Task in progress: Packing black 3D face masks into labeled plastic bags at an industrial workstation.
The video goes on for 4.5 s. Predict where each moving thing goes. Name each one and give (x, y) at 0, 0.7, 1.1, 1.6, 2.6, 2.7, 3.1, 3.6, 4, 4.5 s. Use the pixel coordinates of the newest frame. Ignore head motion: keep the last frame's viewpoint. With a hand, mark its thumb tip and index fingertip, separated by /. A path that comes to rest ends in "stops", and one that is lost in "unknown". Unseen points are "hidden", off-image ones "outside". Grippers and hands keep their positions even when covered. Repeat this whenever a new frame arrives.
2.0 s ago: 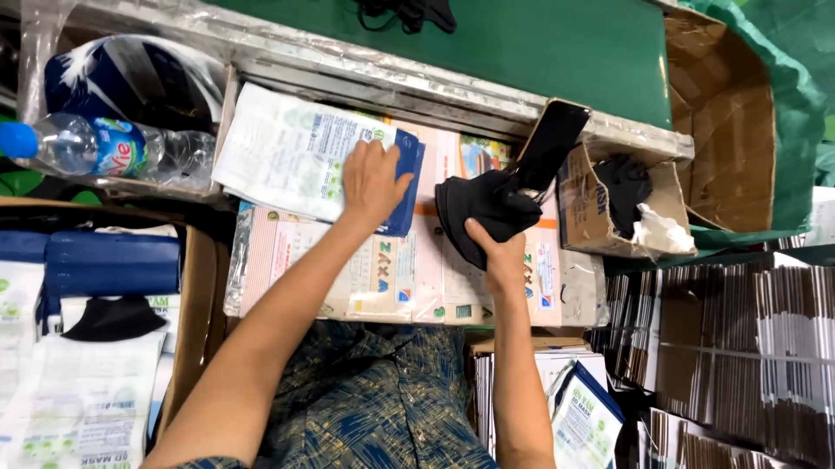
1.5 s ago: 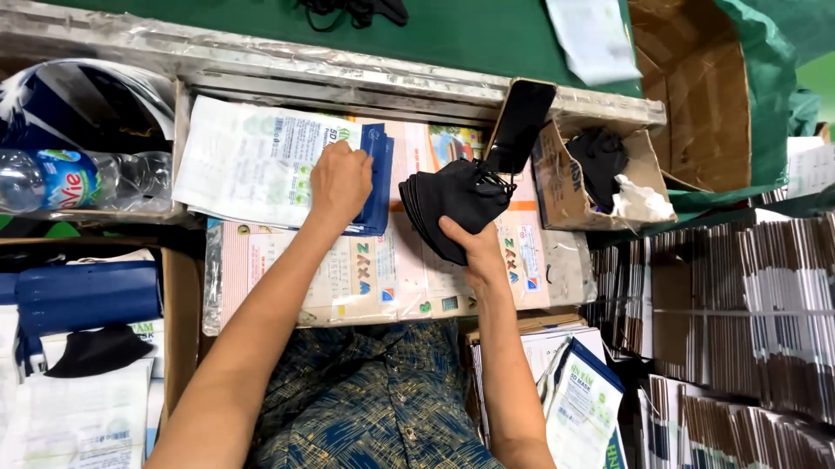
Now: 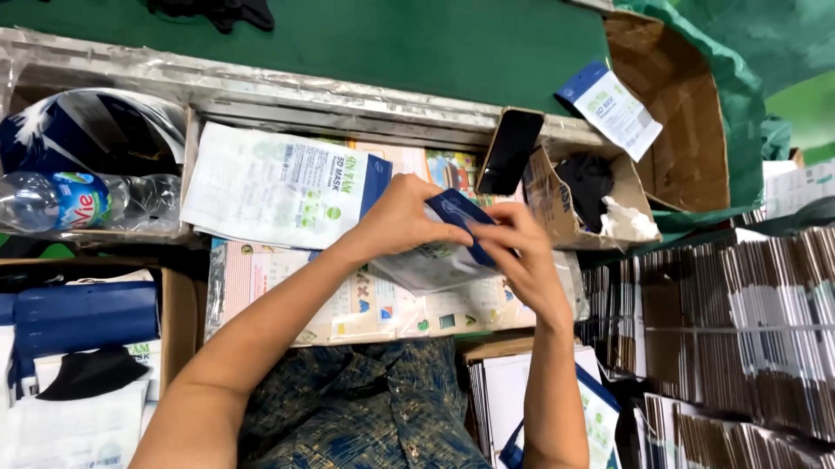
stack of black masks: (215, 12) (215, 12) (215, 12) (215, 12) (591, 323) (517, 226) (461, 214) (441, 269) (455, 263) (445, 289)
white and blue mask bag: (437, 248) (454, 194) (463, 172) (596, 54) (609, 64) stops
left hand: (467, 241)/(463, 221) (475, 188)/(473, 181) (475, 171)/(466, 164) (439, 27)/outside (389, 198)/(409, 178) (389, 200)/(403, 193) (450, 252)/(447, 230) (442, 284)/(432, 207) (442, 286)/(422, 198) (446, 296)/(483, 246)
right hand: (477, 248)/(472, 232) (486, 192)/(491, 188) (482, 180)/(486, 176) (660, 108)/(656, 110) (515, 231)/(525, 196) (528, 228)/(545, 205) (475, 243)/(537, 210) (440, 276)/(455, 242) (444, 269)/(459, 240) (436, 270)/(444, 224)

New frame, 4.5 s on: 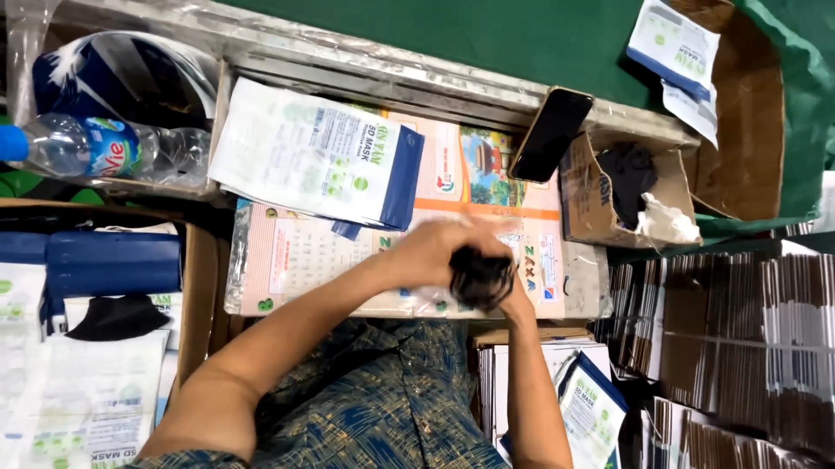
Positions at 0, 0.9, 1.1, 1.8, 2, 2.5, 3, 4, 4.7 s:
stack of black masks: (480, 276) (468, 211) (490, 211) (523, 233) hidden hidden hidden hidden hidden
stack of black masks: hidden hidden hidden outside outside outside outside (527, 188) (567, 225)
white and blue mask bag: (317, 154) (367, 169) (415, 164) (464, 244) (472, 242) (511, 233) (703, 77) (708, 90) (708, 90)
left hand: (478, 284)/(524, 237) (412, 194)/(416, 193) (436, 174)/(441, 149) (505, 252)/(507, 214) (505, 240)/(503, 217) (526, 223)/(510, 218) (436, 58)/outside (484, 190)/(486, 152) (513, 251)/(514, 219)
right hand: (467, 257)/(480, 211) (460, 220)/(469, 199) (471, 215)/(488, 198) (500, 253)/(505, 231) (504, 257)/(500, 245) (534, 226)/(540, 227) (735, 154)/(715, 154) (517, 188)/(531, 149) (543, 254)/(591, 237)

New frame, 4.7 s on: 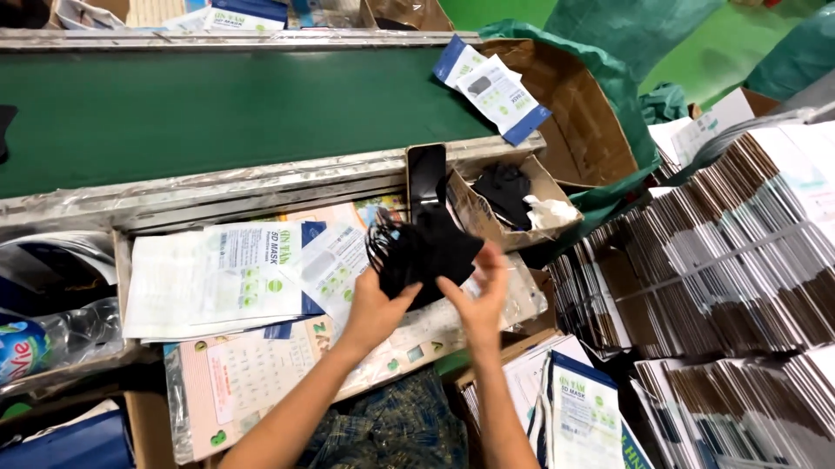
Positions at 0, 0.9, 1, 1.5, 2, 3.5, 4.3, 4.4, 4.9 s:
stack of black masks: (424, 254) (445, 331) (433, 324) (439, 352) (465, 298) hidden hidden hidden hidden
stack of black masks: (7, 130) (7, 130) (7, 130) (7, 130) (7, 130) (7, 130) (7, 130) (7, 130) (56, 133)
white and blue mask bag: (337, 271) (337, 271) (337, 271) (337, 271) (350, 267) (422, 309) (482, 127) (475, 118) (459, 108)
left hand: (420, 288)/(410, 260) (426, 327)/(401, 251) (421, 338)/(412, 263) (429, 347)/(464, 307) (392, 293)/(388, 295) (430, 297)/(427, 288) (301, 155)/(248, 100) (241, 150)/(165, 75) (227, 150)/(223, 128)
right hand: (443, 280)/(480, 247) (466, 306)/(450, 293) (440, 314)/(436, 287) (431, 325)/(438, 285) (454, 325)/(461, 301) (448, 303)/(455, 283) (540, 163)/(526, 154) (525, 174)/(553, 153) (419, 229)/(429, 198)

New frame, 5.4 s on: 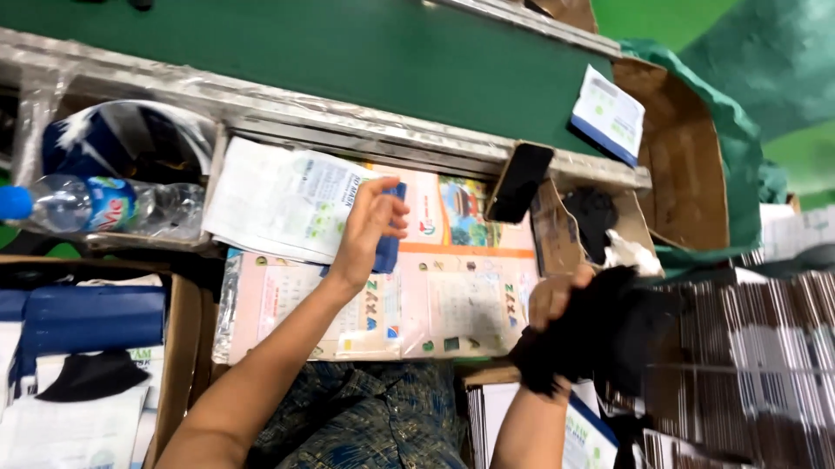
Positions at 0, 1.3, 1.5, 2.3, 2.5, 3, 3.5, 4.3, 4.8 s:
stack of black masks: (594, 332) (454, 285) (471, 281) (470, 292) (461, 309) (465, 304) (474, 272) hidden hidden
white and blue mask bag: (303, 205) (303, 205) (303, 205) (303, 205) (303, 205) (303, 205) (344, 213) (429, 267) (446, 298)
single black mask: (591, 219) (589, 227) (644, 210) hidden hidden hidden hidden hidden hidden
left hand: (398, 212)/(403, 186) (445, 297)/(445, 269) (454, 276)/(445, 248) (461, 319)/(469, 254) (456, 314)/(461, 284) (459, 318)/(472, 298) (388, 240)/(390, 238) (476, 295)/(491, 261) (475, 298)/(475, 273)
right hand: (584, 291)/(564, 268) (602, 230)/(608, 222) (658, 228)/(658, 225) (448, 315)/(469, 287) (455, 317)/(475, 273) (448, 323)/(442, 311) (458, 284)/(474, 265) (469, 309)/(477, 302) (480, 310)/(474, 295)

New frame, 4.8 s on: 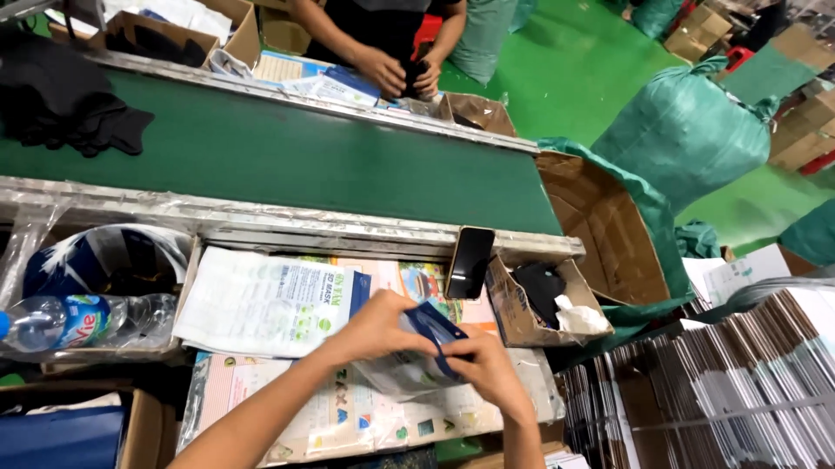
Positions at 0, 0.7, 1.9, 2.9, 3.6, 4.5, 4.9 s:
stack of black masks: (78, 112) (78, 112) (200, 126) (531, 303) (443, 356) (437, 368) (457, 348)
white and blue mask bag: (411, 354) (411, 337) (530, 170) hidden hidden hidden hidden
white and blue mask bag: (271, 304) (271, 304) (271, 304) (271, 304) (271, 304) (271, 304) (293, 315)
left hand: (436, 349)/(434, 327) (440, 328)/(432, 319) (239, 154)/(217, 117) (396, 329)/(397, 312) (431, 417)/(427, 326) (425, 400)/(438, 360) (374, 329)/(372, 328)
right hand: (447, 364)/(440, 350) (449, 335)/(454, 333) (503, 278)/(511, 263) (524, 314)/(542, 293) (429, 391)/(443, 350) (409, 397)/(419, 353) (442, 360)/(457, 332)

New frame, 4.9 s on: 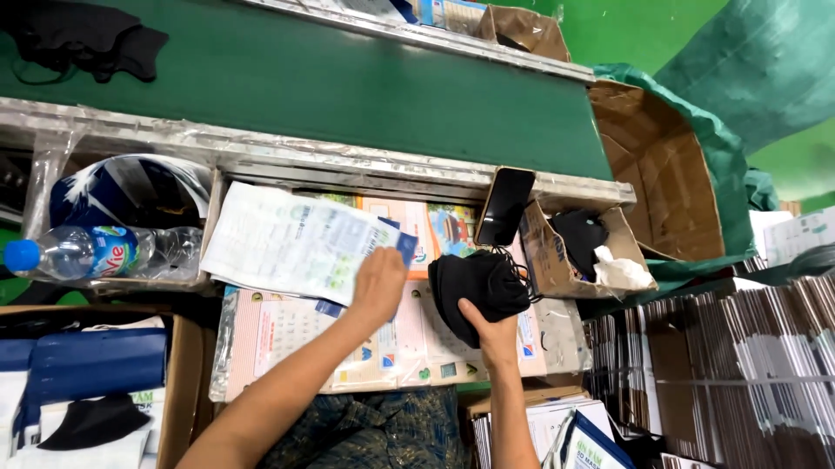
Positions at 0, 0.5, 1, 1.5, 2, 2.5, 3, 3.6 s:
white and blue mask bag: (317, 248) (402, 253) (453, 319) (452, 304) (431, 275) (478, 187) (582, 132) hidden
left hand: (396, 267)/(394, 266) (420, 261)/(424, 244) (474, 323)/(472, 262) (478, 301)/(478, 282) (474, 262)/(473, 253) (367, 95)/(350, 57) (392, 299)/(390, 251) (382, 267)/(364, 227)
right hand: (462, 302)/(479, 276) (451, 295)/(461, 278) (484, 330)/(488, 322) (488, 307)/(482, 289) (487, 270)/(490, 267) (552, 201)/(552, 201) (486, 235)/(482, 225) (424, 259)/(417, 259)

